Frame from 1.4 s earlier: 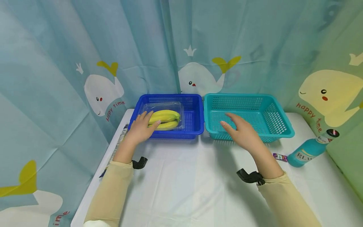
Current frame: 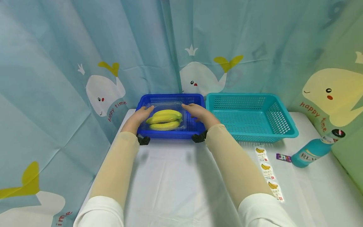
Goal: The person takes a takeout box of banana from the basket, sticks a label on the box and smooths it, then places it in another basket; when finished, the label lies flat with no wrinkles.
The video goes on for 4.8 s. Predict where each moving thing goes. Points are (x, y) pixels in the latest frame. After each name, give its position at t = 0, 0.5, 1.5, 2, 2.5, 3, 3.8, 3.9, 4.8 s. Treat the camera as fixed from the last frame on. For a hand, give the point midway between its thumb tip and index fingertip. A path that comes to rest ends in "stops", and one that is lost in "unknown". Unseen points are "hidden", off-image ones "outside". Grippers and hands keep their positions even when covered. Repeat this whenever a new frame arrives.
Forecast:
clear plastic box of bananas: (166, 117) (167, 117) (167, 114) (172, 110) (183, 112) (196, 127) (204, 151) (204, 154) (205, 160)
right hand: (192, 106) (191, 106) (190, 104) (197, 99) (212, 101) (228, 115) (236, 137) (236, 138) (232, 143)

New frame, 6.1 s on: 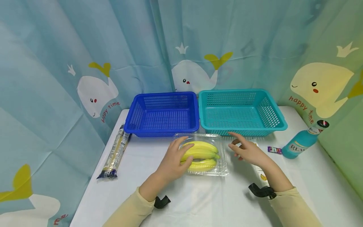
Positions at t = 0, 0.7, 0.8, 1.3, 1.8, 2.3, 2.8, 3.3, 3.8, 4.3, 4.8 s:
left hand: (200, 151) (261, 196) (265, 199) (275, 198) (273, 199) stops
right hand: (236, 139) (258, 146) (260, 148) (264, 155) (264, 157) (264, 166) (264, 168) stops

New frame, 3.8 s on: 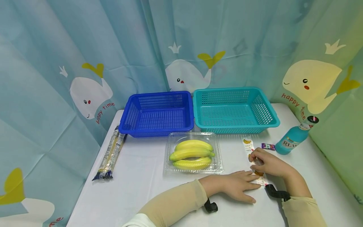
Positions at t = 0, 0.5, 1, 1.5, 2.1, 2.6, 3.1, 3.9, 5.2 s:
white banana label sticker: (253, 160) (253, 160) (253, 160) (253, 160) (253, 160) (253, 159) (254, 158) (266, 148) (261, 145)
right hand: (258, 165) (259, 164) (259, 165) (259, 166) (258, 166) (259, 165) (261, 158) (276, 143) (274, 144)

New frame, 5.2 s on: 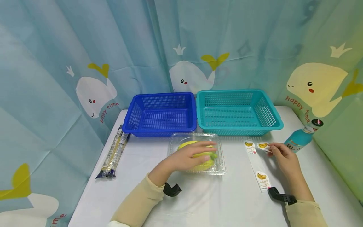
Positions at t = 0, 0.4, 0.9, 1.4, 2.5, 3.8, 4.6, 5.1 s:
white banana label sticker: (264, 148) (263, 147) (263, 149) (263, 150) (249, 138) (197, 141) (194, 145) (194, 145)
left hand: (221, 154) (186, 134) (171, 139) (173, 135) (178, 138) unknown
right hand: (277, 146) (274, 148) (272, 148) (272, 147) (257, 136) (204, 142) (201, 146) (200, 147)

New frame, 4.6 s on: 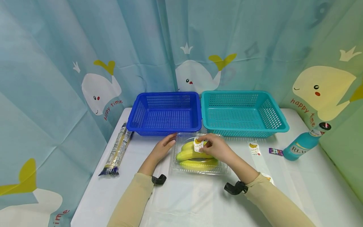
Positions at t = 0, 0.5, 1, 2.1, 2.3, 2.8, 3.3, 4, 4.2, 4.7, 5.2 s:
left hand: (183, 137) (182, 137) (183, 137) (183, 138) (184, 138) (183, 135) (193, 138) (200, 148) (200, 149) (201, 145) (201, 142)
right hand: (205, 146) (205, 147) (202, 148) (210, 146) (210, 147) (210, 144) (211, 141) (211, 147) stops

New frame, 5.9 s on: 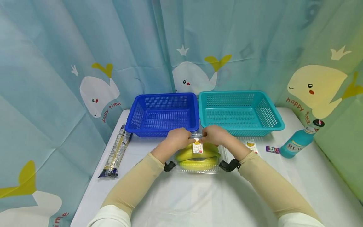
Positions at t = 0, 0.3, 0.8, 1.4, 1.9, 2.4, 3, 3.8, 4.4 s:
left hand: (199, 142) (198, 142) (198, 141) (197, 140) (194, 137) (181, 134) (179, 137) (181, 138) (182, 139)
right hand: (210, 142) (209, 142) (210, 141) (210, 141) (212, 138) (223, 135) (233, 136) (230, 137) (228, 138)

